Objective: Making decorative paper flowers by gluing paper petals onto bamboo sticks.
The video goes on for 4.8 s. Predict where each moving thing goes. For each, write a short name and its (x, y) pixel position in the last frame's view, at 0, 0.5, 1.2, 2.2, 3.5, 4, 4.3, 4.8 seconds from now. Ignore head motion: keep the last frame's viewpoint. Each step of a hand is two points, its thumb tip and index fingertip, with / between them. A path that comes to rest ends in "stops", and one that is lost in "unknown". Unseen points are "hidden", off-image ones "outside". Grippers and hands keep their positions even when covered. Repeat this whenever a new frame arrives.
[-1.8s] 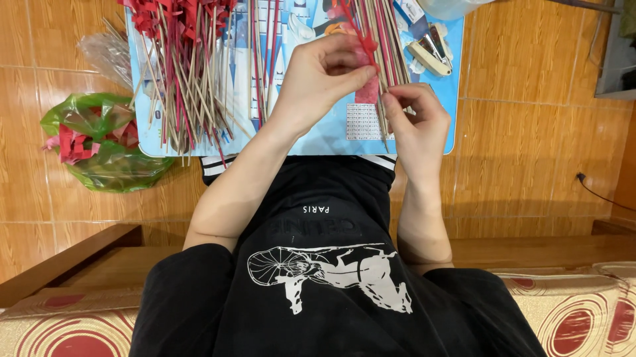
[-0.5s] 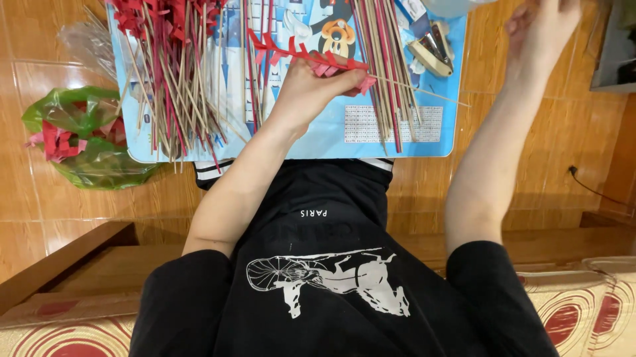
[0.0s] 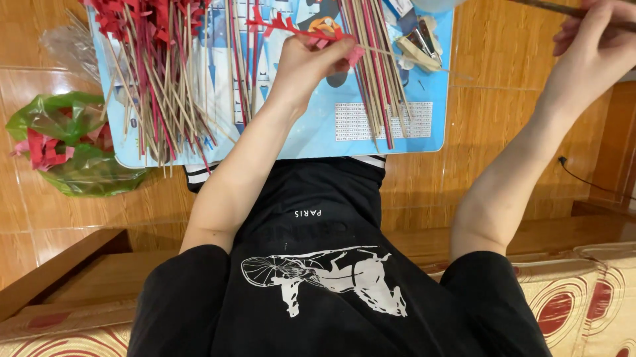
bamboo stick with red paper petals: (353, 45) (371, 21) (374, 18) (374, 30) (373, 50) (371, 53) (377, 71) (348, 80)
long dark glue applicator stick: (568, 10) (575, 24) (557, 21) outside stops
left hand: (347, 42)/(352, 43) (366, 17)/(369, 17) (361, 15)/(366, 15) (365, 35)/(367, 8) (363, 38)/(371, 36) (370, 50)/(370, 41) (376, 76)/(377, 68) (340, 94)/(343, 87)
right hand: (611, 3)/(590, 18) (612, 31)/(589, 37) (570, 13)/(553, 19) (407, 72)/(406, 66) (377, 87)/(375, 80) (358, 107)/(354, 98) (346, 129)/(345, 118) (327, 142)/(329, 131)

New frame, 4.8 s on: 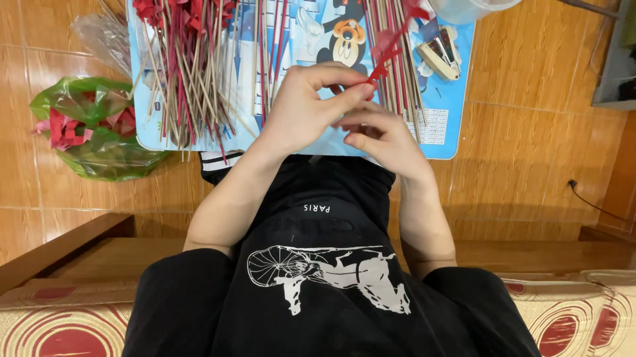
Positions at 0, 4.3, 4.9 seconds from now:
right hand: (344, 139)/(348, 129) (341, 85)/(337, 86) (339, 52)/(346, 37)

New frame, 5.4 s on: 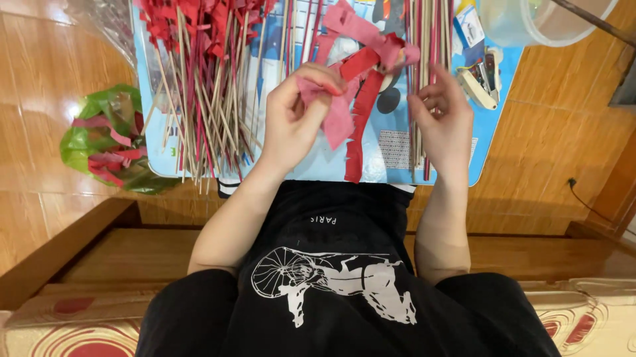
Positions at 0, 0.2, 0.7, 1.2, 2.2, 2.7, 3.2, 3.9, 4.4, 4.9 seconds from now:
thin bamboo stick: hidden hidden hidden hidden hidden hidden (605, 34) (582, 54) (463, 86) (426, 89)
fringed red-pink paper strip: (366, 55) (366, 43) (373, 26) (374, 19) (363, 23) (380, 26) (391, 30) (386, 21) (393, 30) (415, 44)
bunch of red and pink paper strips: (348, 104) (354, 95) (354, 95) (359, 103) (363, 115) stops
left hand: (327, 99)/(335, 91) (355, 99)/(357, 73) (331, 48)/(338, 38) (363, 29)/outside (325, 47)/(324, 42) (345, 59)/(351, 48) (366, 74)/(368, 57) (376, 61)/(382, 48) (404, 18)/(406, 3) (406, 21)/outside
right hand: (412, 97)/(431, 64) (428, 88)/(430, 74) (399, 7)/outside (360, 85)/(364, 75) (401, 40)/(409, 40) (543, 27)/(551, 14) (602, 18)/(597, 16) (583, 43)/(572, 43) (471, 128)/(465, 117) (436, 134)/(432, 124)

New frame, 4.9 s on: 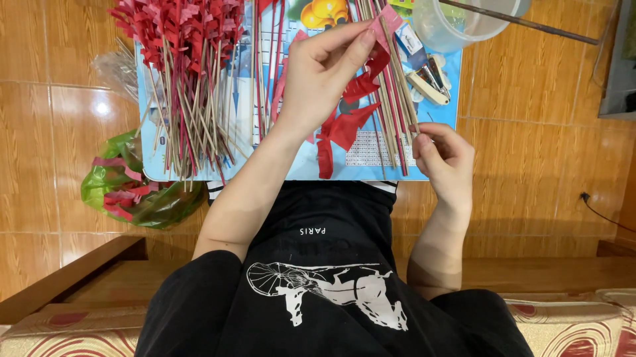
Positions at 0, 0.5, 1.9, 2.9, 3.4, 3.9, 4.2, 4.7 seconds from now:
thin bamboo stick: (405, 99) (406, 100) (396, 106) (378, 107) (371, 110) (380, 106) (378, 103) (376, 108)
fringed red-pink paper strip: (378, 58) (380, 58) (382, 47) (389, 56) (394, 77) (397, 81) (387, 38) (399, 63)
left hand: (366, 41)/(373, 24) (371, 46)/(380, 31) (367, 46)/(377, 31) (363, 41)/(371, 31) (368, 41)/(370, 35) (370, 39)/(372, 26) (357, 29)/(377, 26) (367, 38)/(382, 23)
right hand: (421, 138)/(416, 130) (419, 142)/(415, 134) (402, 141)/(408, 134) (382, 141)/(382, 135) (372, 142)/(368, 138) (380, 134)/(381, 129) (381, 134)/(378, 129) (379, 138)/(367, 137)

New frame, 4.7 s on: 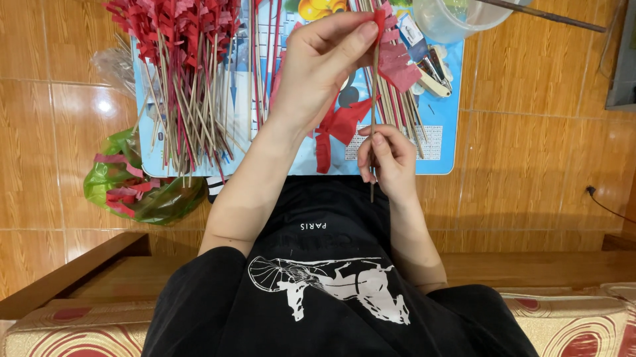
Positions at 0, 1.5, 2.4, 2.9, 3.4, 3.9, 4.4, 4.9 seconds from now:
thin bamboo stick: (374, 104) (381, 103) (376, 102) (377, 100) (375, 100) (386, 98) (392, 99) (385, 93)
fringed red-pink paper strip: (396, 58) (365, 56) (381, 55) (394, 81) (384, 71) (402, 70) (409, 64) (403, 53)
left hand: (363, 33)/(377, 17) (363, 39)/(369, 29) (370, 37)/(377, 26) (375, 38)/(388, 25) (378, 37)/(391, 32) (380, 46)/(393, 36) (392, 59)/(402, 45) (387, 48)/(390, 27)
right hand: (378, 134)/(365, 134) (386, 127)/(381, 121) (379, 130)/(368, 128) (376, 139)/(363, 135) (382, 135)/(372, 124) (388, 130)/(372, 132) (398, 126)/(378, 132) (383, 121)/(381, 115)

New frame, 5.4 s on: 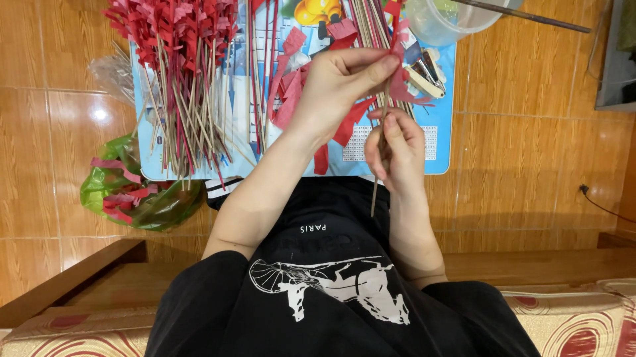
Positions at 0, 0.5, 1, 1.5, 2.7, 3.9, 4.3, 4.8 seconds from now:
long dark glue applicator stick: (517, 13) (517, 13) (517, 13) (517, 13) (572, 74) (447, 8) stops
thin bamboo stick: (386, 94) (389, 90) (395, 84) (374, 56) (424, 74) (403, 61) (412, 61) (408, 64)
fringed red-pink paper strip: (399, 60) (404, 61) (405, 65) (372, 33) (424, 37) (398, 21) (412, 19) (407, 28)
left hand: (388, 65)/(399, 54) (388, 64)/(393, 58) (393, 68)/(401, 61) (359, 27)/(366, 29) (411, 28)/(413, 32) (373, 9)/(377, 6) (390, 26)/(408, 16) (401, 36)/(413, 28)
right hand: (394, 115)/(372, 114) (393, 108)/(383, 105) (410, 96)/(392, 97) (524, 16)/(509, 35) (635, 83)/(613, 81) (409, 94)/(411, 83) (419, 89)/(403, 90) (408, 98)/(410, 89)

